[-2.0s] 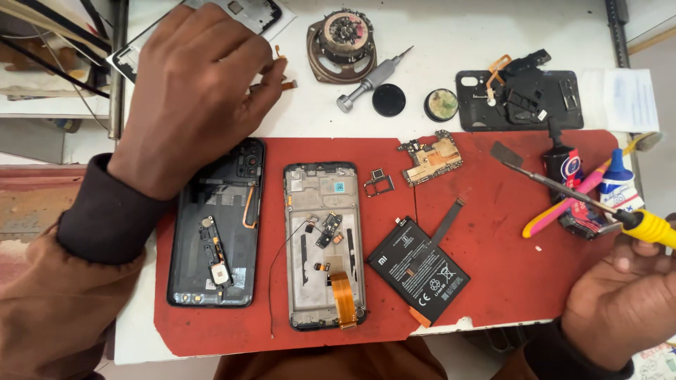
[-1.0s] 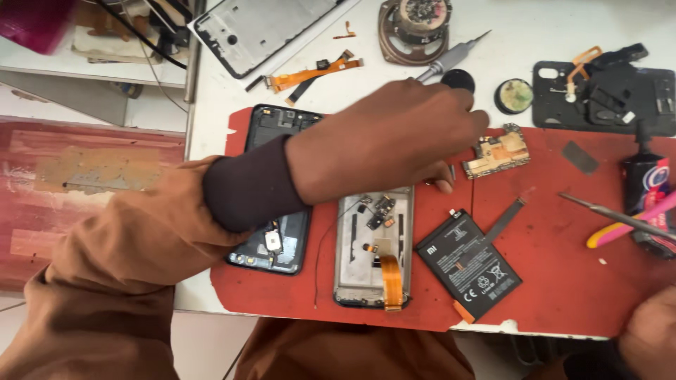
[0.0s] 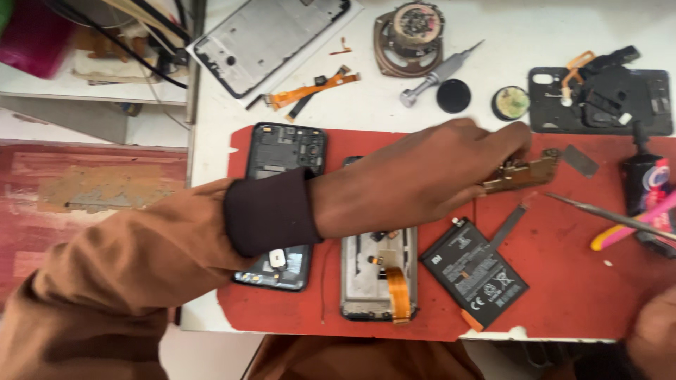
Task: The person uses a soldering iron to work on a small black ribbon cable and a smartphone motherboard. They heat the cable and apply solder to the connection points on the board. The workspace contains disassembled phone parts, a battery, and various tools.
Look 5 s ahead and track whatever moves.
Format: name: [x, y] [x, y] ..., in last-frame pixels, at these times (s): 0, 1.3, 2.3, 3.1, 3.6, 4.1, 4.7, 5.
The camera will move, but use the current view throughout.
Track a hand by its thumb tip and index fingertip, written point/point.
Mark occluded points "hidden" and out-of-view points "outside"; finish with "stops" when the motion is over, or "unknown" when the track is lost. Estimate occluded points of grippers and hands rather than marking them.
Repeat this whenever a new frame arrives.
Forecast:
yellow-handled soldering iron: [650, 228] [627, 260] [613, 263] [623, 265] [619, 263] [637, 271] outside [657, 325]
copper-shielded phone motherboard: [521, 173] [511, 171] [509, 171] [509, 171] [508, 171] [509, 171] [494, 165] [494, 165]
left hand: [489, 188]/[513, 152] [470, 183]/[509, 149] [469, 183]/[508, 148] [470, 184]/[506, 147] [472, 184]/[507, 148] [473, 185]/[507, 150] [486, 209]/[494, 185] [461, 264]/[473, 247]

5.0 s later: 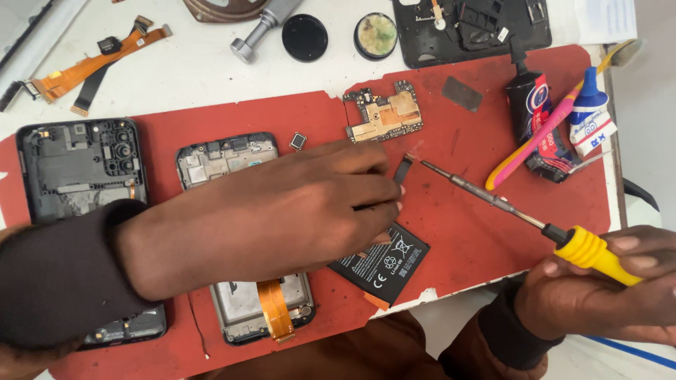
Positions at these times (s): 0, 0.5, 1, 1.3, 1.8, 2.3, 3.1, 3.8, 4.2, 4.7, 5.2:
yellow-handled soldering iron: [557, 234] [543, 234] [520, 253] [513, 263] [509, 265] [550, 224] [627, 220] [596, 202] [580, 191] [578, 195] [584, 193]
small black ribbon cable: [400, 176] [399, 177] [396, 176] [397, 176] [395, 179] [398, 177] [397, 180] [383, 140] [385, 147] [398, 153] [402, 156]
left hand: [365, 246]/[376, 220] [363, 242]/[375, 217] [348, 238]/[358, 221] [348, 236]/[348, 223] [341, 234]/[347, 222] [338, 234]/[349, 223] [348, 232]/[366, 216] [369, 127]/[358, 111] [366, 141]/[361, 129] [370, 174]/[385, 154] [353, 180]/[375, 162]
right hand: outside/[629, 261] [665, 282]/[602, 270] [619, 327]/[593, 296] [562, 316]/[570, 323] [584, 313]/[583, 310] outside/[605, 247] outside/[632, 249] outside/[631, 213] [656, 211]/[612, 217] [664, 208]/[635, 202] [668, 212]/[640, 203]

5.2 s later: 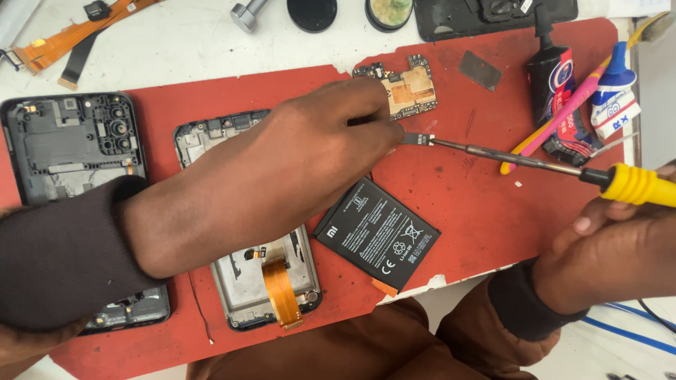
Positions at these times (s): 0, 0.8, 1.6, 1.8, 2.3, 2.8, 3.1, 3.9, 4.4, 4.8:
yellow-handled soldering iron: [597, 177] [594, 177] [592, 176] [593, 173] [593, 170] [593, 171] [594, 172] [589, 188] [600, 201] [595, 204]
small black ribbon cable: [412, 138] [418, 138] [421, 138] [422, 139] [421, 140] [421, 141] [421, 140] [421, 151] [418, 161] [418, 161]
left hand: [359, 164]/[383, 145] [347, 161]/[408, 125] [353, 169]/[406, 138] [351, 172]/[404, 142] [354, 169]/[400, 141] [357, 167]/[398, 142] [358, 165]/[395, 143] [366, 191]/[407, 168] [357, 200]/[374, 191] [361, 200]/[364, 196]
right hand: outside/[656, 189] outside/[655, 184] outside/[647, 188] outside/[653, 184] outside/[643, 193] outside/[652, 185] outside/[649, 186] [671, 206]/[636, 200] [667, 216]/[641, 209] [674, 216]/[640, 211]

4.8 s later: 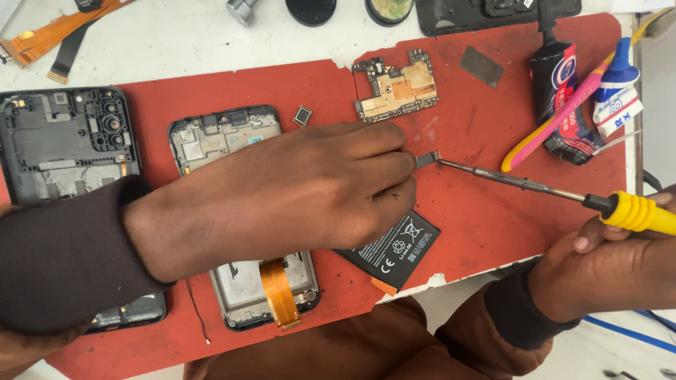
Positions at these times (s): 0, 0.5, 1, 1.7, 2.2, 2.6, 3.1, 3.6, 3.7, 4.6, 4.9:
yellow-handled soldering iron: [600, 204] [596, 219] [584, 248] [539, 260] [529, 264] [563, 231] [596, 205] [600, 198] [601, 198] [620, 194] [615, 186]
left hand: [363, 200]/[367, 196] [359, 199]/[370, 194] [358, 198]/[368, 195] [357, 195]/[368, 187] [363, 187]/[373, 178] [360, 195]/[382, 179] [362, 192]/[375, 173] [370, 190]/[375, 174] [368, 184]/[375, 173] [370, 182]/[377, 172] [369, 183]/[372, 175]
right hand: outside/[645, 213] outside/[636, 240] outside/[647, 276] [613, 294]/[630, 273] [565, 302]/[580, 279] [650, 263]/[643, 262] outside/[645, 215] outside/[655, 209] outside/[654, 210] outside/[662, 193] [651, 209]/[638, 202]

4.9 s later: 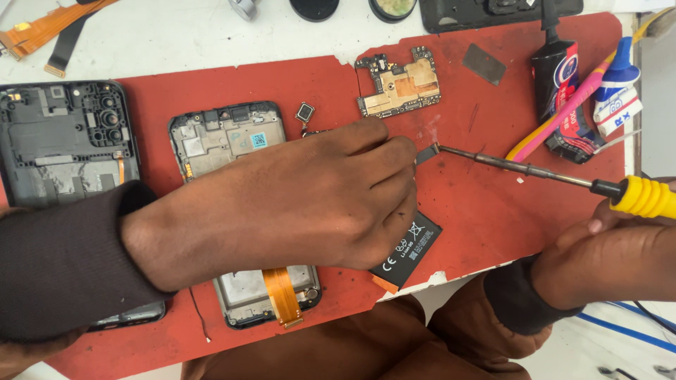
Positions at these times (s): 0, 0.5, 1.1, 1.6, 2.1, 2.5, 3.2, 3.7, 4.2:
yellow-handled soldering iron: [607, 189] [604, 189] [607, 188] [609, 185] [605, 197] [604, 195] [608, 200] [619, 210] [613, 202]
small black ribbon cable: [424, 155] [424, 156] [424, 155] [426, 155] [426, 155] [423, 154] [425, 166] [431, 177] [428, 181]
left hand: [372, 185]/[376, 177] [374, 182]/[386, 173] [373, 183]/[384, 175] [375, 182]/[378, 177] [376, 182]/[379, 177] [373, 181]/[377, 175] [356, 199]/[372, 188] [363, 212]/[356, 208] [367, 219]/[356, 216]
right hand: [642, 211]/[629, 205] outside/[655, 201] [640, 224]/[631, 221] [628, 223]/[628, 223] [643, 236]/[647, 229] [645, 233]/[639, 230] outside/[674, 226] outside/[662, 247] outside/[642, 232]

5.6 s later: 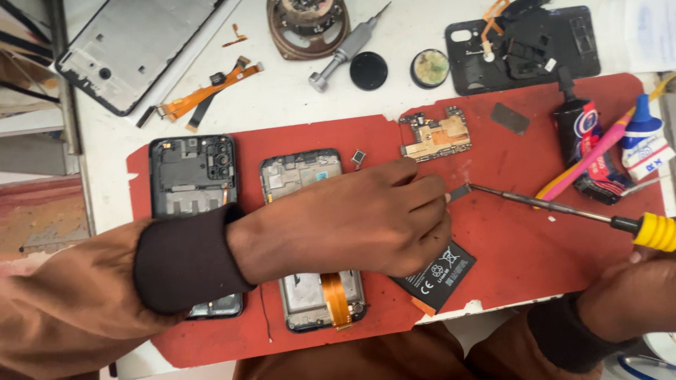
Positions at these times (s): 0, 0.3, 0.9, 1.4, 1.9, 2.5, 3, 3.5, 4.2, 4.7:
yellow-handled soldering iron: [625, 224] [620, 229] [621, 236] [621, 244] [635, 242] [629, 240] [629, 234] [637, 257] [590, 303] [561, 305]
small black ribbon cable: [458, 193] [457, 192] [457, 190] [453, 189] [453, 192] [453, 193] [452, 194] [447, 193] [437, 196] [430, 198]
left hand: [403, 215]/[417, 206] [406, 217]/[423, 206] [405, 215]/[426, 204] [405, 217]/[429, 203] [404, 219]/[431, 206] [407, 219]/[431, 208] [404, 220]/[428, 209] [400, 218]/[422, 208] [416, 236]/[433, 220] [415, 241]/[428, 220]
right hand: outside/[651, 247] outside/[660, 260] outside/[663, 266] outside outside outside outside outside outside [647, 340]/[672, 345]

